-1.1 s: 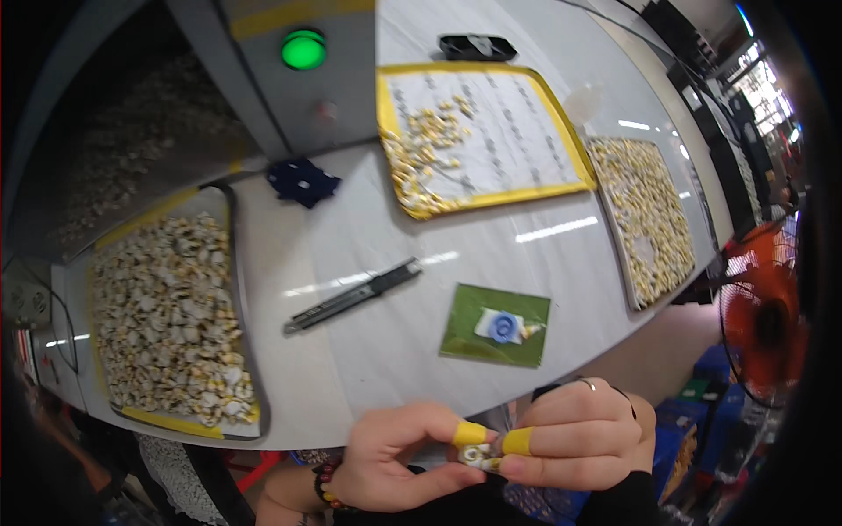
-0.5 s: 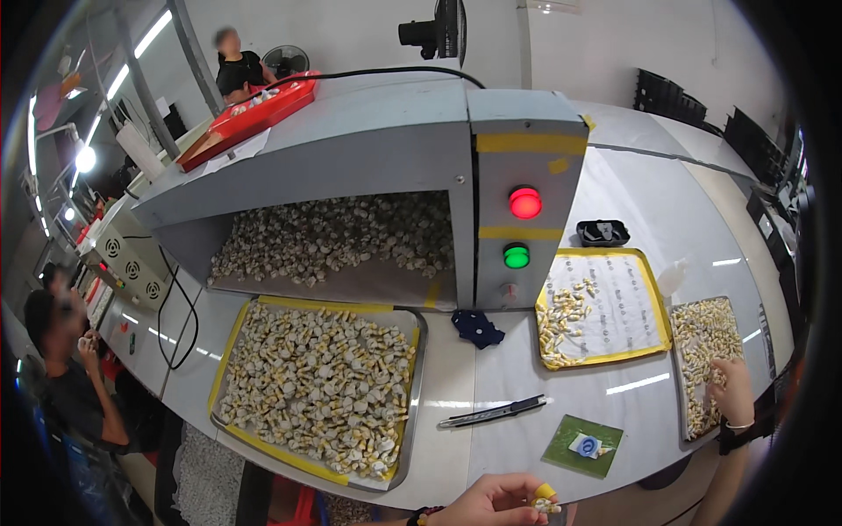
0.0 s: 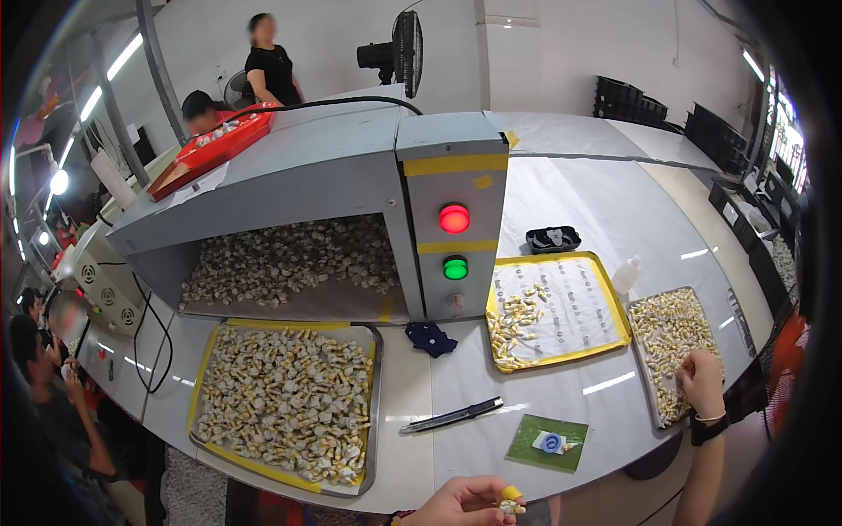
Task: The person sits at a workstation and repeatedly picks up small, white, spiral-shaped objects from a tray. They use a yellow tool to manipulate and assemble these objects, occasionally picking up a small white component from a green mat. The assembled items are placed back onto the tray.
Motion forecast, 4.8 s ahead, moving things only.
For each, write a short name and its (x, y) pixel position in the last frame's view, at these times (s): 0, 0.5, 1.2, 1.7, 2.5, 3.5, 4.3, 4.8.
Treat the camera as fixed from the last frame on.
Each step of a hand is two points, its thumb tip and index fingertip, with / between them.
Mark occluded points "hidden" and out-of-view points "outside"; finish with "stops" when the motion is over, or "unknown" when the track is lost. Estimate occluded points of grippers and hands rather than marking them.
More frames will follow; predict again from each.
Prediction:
small white and yellow toy figure: (510, 506) (490, 508) (476, 513) (463, 506) (480, 511) (506, 520) (497, 518) (504, 524)
small white and yellow toy limb: hidden hidden (590, 436) (598, 416) hidden hidden (504, 525) hidden
left hand: (495, 514)/(511, 499) (485, 512)/(501, 499) (469, 519)/(481, 503) (457, 513)/(473, 497) (487, 520)/(486, 497) outside/(506, 506) outside/(506, 513) outside/(511, 508)
right hand: (684, 372)/(690, 367) (681, 373)/(683, 370) (595, 439)/(595, 428) (599, 422)/(604, 411) (563, 450)/(562, 442) (521, 508)/(526, 504) (519, 518)/(518, 507) (518, 516)/(521, 507)

